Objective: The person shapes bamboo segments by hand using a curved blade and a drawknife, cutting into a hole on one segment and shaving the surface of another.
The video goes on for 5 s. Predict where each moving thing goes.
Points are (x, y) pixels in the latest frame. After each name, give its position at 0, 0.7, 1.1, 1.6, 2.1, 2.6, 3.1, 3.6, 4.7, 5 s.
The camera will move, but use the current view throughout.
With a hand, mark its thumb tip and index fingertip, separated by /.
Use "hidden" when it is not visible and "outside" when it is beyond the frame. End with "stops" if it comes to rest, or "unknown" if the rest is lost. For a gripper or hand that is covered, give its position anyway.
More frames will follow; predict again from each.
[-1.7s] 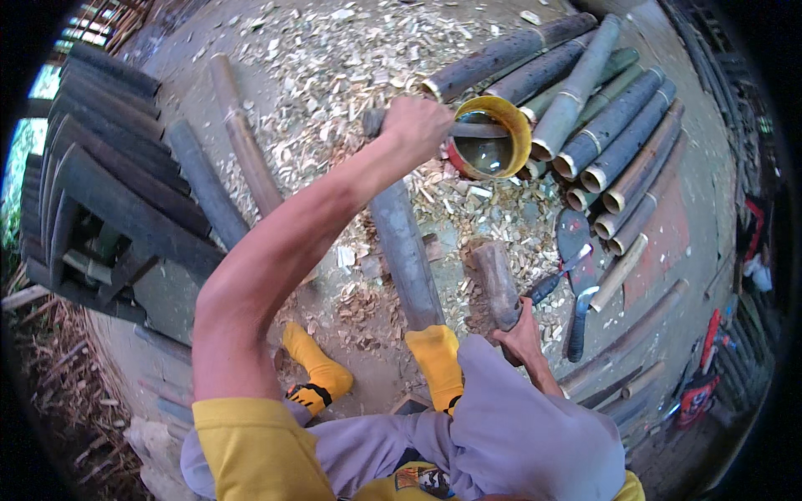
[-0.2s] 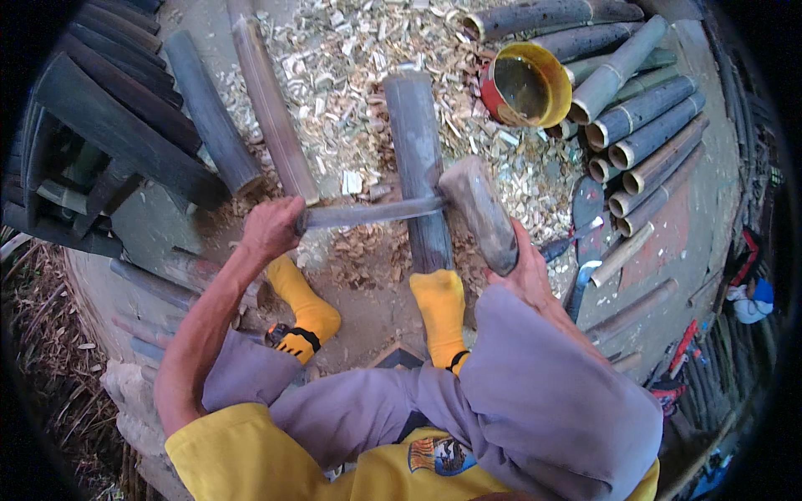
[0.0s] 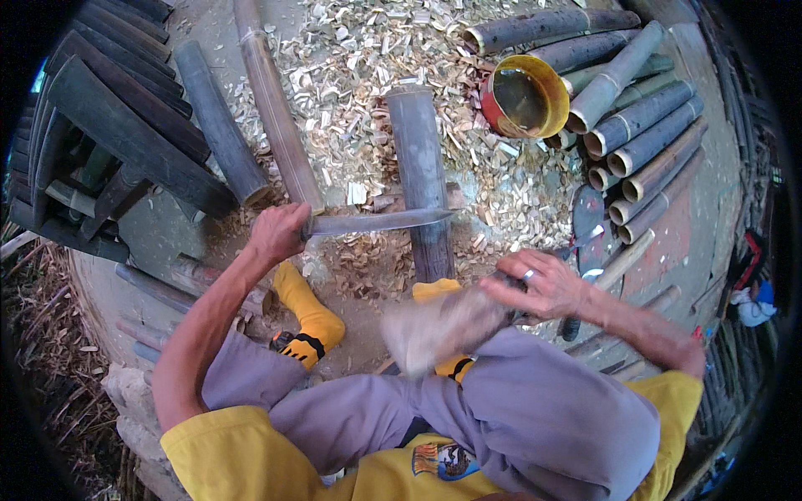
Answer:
long machete blade: (366, 223) (366, 211) (374, 208) (368, 203) (370, 207) (387, 244) (430, 100) (472, 104) (359, 167) (362, 164)
wooden club mallet: (441, 326) (394, 355) (405, 398) (432, 232) (416, 264) (513, 248) (506, 248) (507, 247) (509, 104) (425, 60)
left hand: (297, 238)/(300, 217) (296, 220)/(297, 202) (301, 218)/(302, 202) (300, 220)/(302, 199) (297, 216)/(301, 202) (321, 286)/(317, 256) (359, 138)/(355, 107) (416, 122)/(409, 104) (291, 187)/(290, 175) (294, 182)/(296, 170)
right hand: (510, 303)/(483, 275) (463, 316)/(434, 301) (465, 295)/(439, 278) (489, 217)/(467, 183) (482, 277)/(453, 229) (510, 295)/(537, 250) (507, 296)/(532, 251) (504, 293)/(530, 250) (495, 188)/(555, 99) (471, 129)/(462, 35)

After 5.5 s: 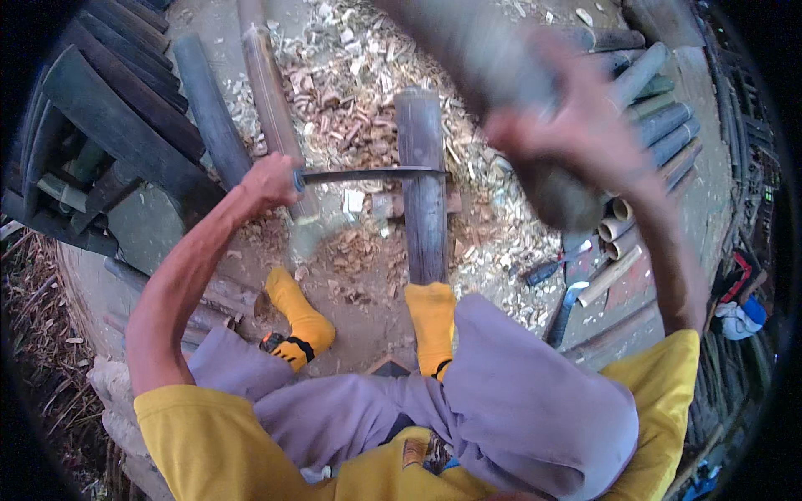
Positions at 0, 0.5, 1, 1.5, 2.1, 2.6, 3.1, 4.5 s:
long machete blade: (363, 174) (355, 182) (357, 184) (376, 156) (468, 109) (481, 107) (375, 227) (373, 208)
wooden club mallet: (495, 75) (472, 76) (447, 164) (490, 261) (485, 257) (497, 255) (522, 247) (426, 334)
left hand: (294, 193)/(298, 174) (288, 200)/(289, 178) (292, 201)/(287, 181) (295, 146)/(292, 131) (376, 124)/(378, 92) (428, 113)/(421, 103) (303, 239)/(302, 218) (297, 209)/(304, 193)
right hand: (495, 133)/(504, 45) (472, 151)/(476, 56) (464, 230)/(479, 166) (495, 309)/(519, 270) (487, 305)/(512, 267) (489, 302)/(514, 272) (506, 283)/(533, 255) (472, 297)/(450, 286)

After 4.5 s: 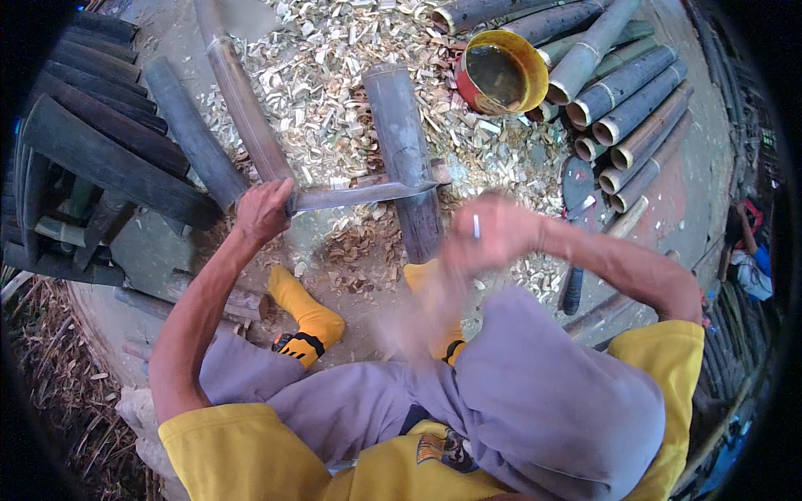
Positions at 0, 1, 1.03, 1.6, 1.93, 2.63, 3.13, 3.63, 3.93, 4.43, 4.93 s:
long machete blade: (357, 195) (348, 167) (347, 168) (349, 168) (352, 171) (355, 193) (338, 189) (474, 72) (645, 85) (619, 81) (636, 104)
wooden club mallet: (424, 313) (499, 119) (494, 117) (439, 70) (450, 111) (460, 233) (424, 177) (482, 211) stops
long brown bamboo pole: (247, 103) (247, 103) (247, 103) (247, 103) (247, 103) (247, 103) (247, 103) (247, 103) (247, 103) (245, 108) (225, 63)
left hand: (282, 210)/(285, 192) (288, 201)/(285, 182) (286, 202)/(282, 183) (289, 198)/(275, 189) (288, 204)/(282, 190) (281, 210)/(287, 191) (284, 206)/(288, 188) (490, 202)/(477, 174) (379, 179)/(349, 161) (311, 205)/(279, 217) (299, 164)/(295, 166)
right hand: (467, 268)/(438, 259) (512, 179)/(532, 100) (510, 179)/(529, 95) (447, 166)/(436, 71) (477, 177)/(479, 91) (490, 258)/(491, 222) (467, 218)/(450, 168) (472, 249)/(497, 193) (605, 158)/(620, 151) (628, 144)/(645, 131) (621, 221)/(641, 219)

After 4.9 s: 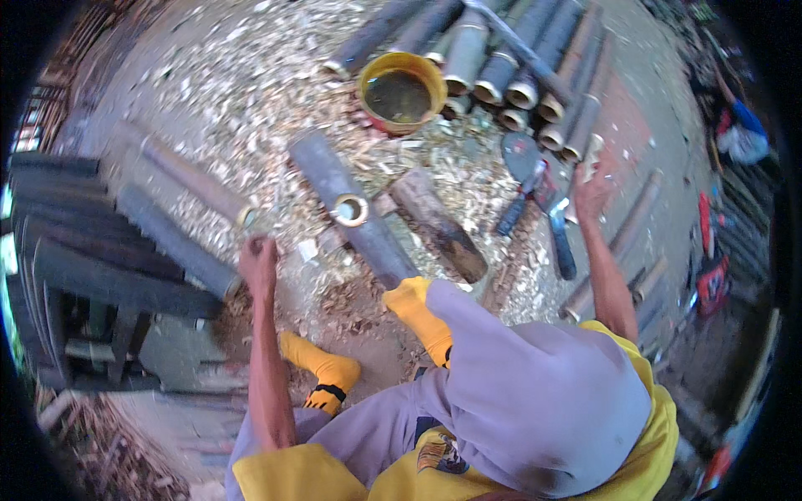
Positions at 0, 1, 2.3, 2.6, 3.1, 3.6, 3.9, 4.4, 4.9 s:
short curved knife with black handle: (561, 240) hidden (230, 362) (259, 334) (243, 358) (244, 350) (246, 355) (248, 342) (247, 340)
left hand: (267, 242)/(266, 244) (285, 314)/(278, 304) (190, 295)/(184, 279) (178, 296)/(173, 283) (171, 296)/(168, 284) (171, 291)/(168, 277) stops
right hand: (576, 167)/(595, 155) (528, 245)/(540, 225) (308, 284)/(222, 212) (340, 275)/(260, 203) (315, 294)/(237, 229) (318, 289)/(243, 221) (325, 292)/(248, 227) (327, 281)/(247, 216) (325, 285)/(251, 216)

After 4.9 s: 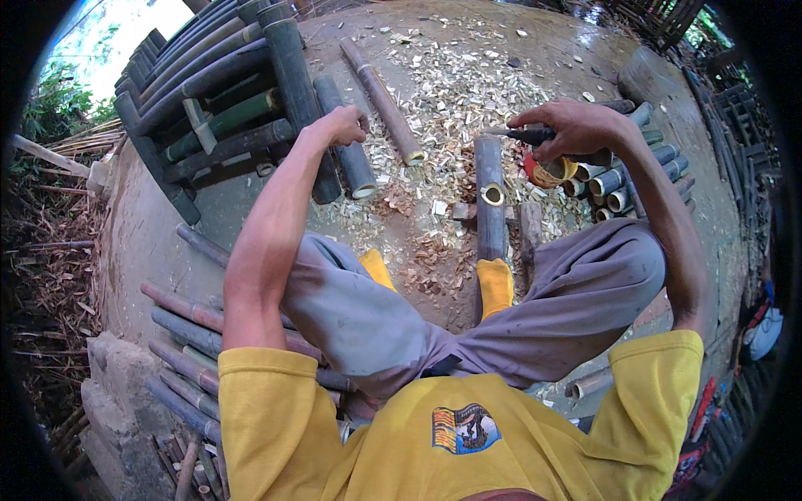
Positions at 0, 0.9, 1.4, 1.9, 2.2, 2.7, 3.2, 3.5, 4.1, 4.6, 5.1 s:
short curved knife with black handle: (525, 134) (529, 137) (529, 138) (529, 139) (528, 137) (528, 138) (525, 127) (547, 62) (534, 193) (524, 228) (513, 227)
left hand: (359, 140)/(361, 133) (362, 142)/(364, 136) (365, 143)/(366, 135) (366, 143)/(365, 136) (365, 142)/(366, 135) (365, 144)/(366, 136) (366, 140)/(367, 131) (382, 141)/(383, 132) (458, 217)/(439, 211) (481, 226)/(478, 225) (512, 215)/(522, 225)
right hand: (539, 161)/(515, 123) (544, 161)/(516, 123) (543, 163)/(515, 125) (545, 163)/(515, 126) (547, 163)/(517, 127) (547, 162)/(515, 125) (535, 149)/(510, 111) (539, 79)/(539, 47) (533, 210)/(531, 179) (534, 248)/(523, 213) (542, 235)/(516, 215)

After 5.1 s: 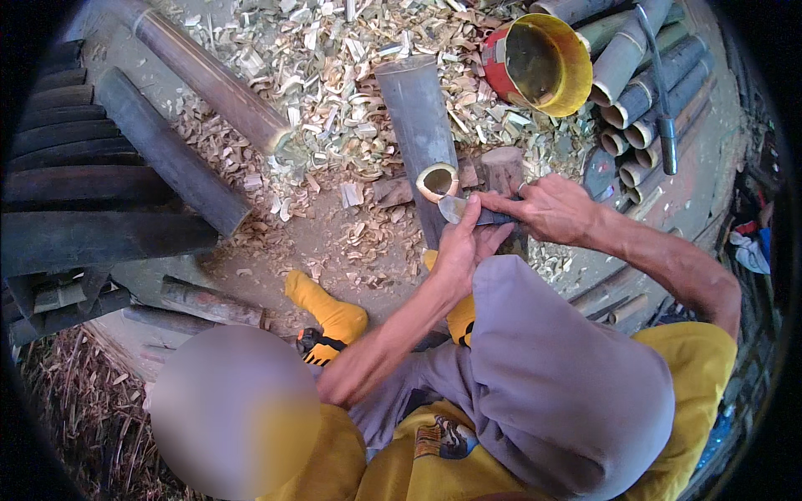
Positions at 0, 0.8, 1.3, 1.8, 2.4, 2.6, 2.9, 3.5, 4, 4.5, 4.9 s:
short curved knife with black handle: (476, 212) (466, 181) (484, 213) (474, 183) (461, 188) (476, 181) (539, 65) (486, 209) (478, 221) (474, 189) (465, 174)
left hand: (472, 196)/(490, 196) (446, 165)/(468, 149) (473, 196)/(487, 205) (465, 172)/(482, 165) (445, 168)/(464, 155) (468, 202)/(488, 186) (495, 235)/(494, 209) (487, 197)/(511, 183) (466, 204)/(477, 208) (468, 170)/(481, 170) (466, 193)/(494, 183)
right hand: (524, 221)/(479, 191) (481, 170)/(469, 158) (487, 236)/(480, 202) (502, 184)/(483, 164) (481, 183)/(472, 164) (503, 186)/(487, 168) (569, 99)/(565, 74) (532, 222)/(498, 193) (491, 242)/(468, 207) (501, 201)/(481, 172) (491, 187)/(478, 170)

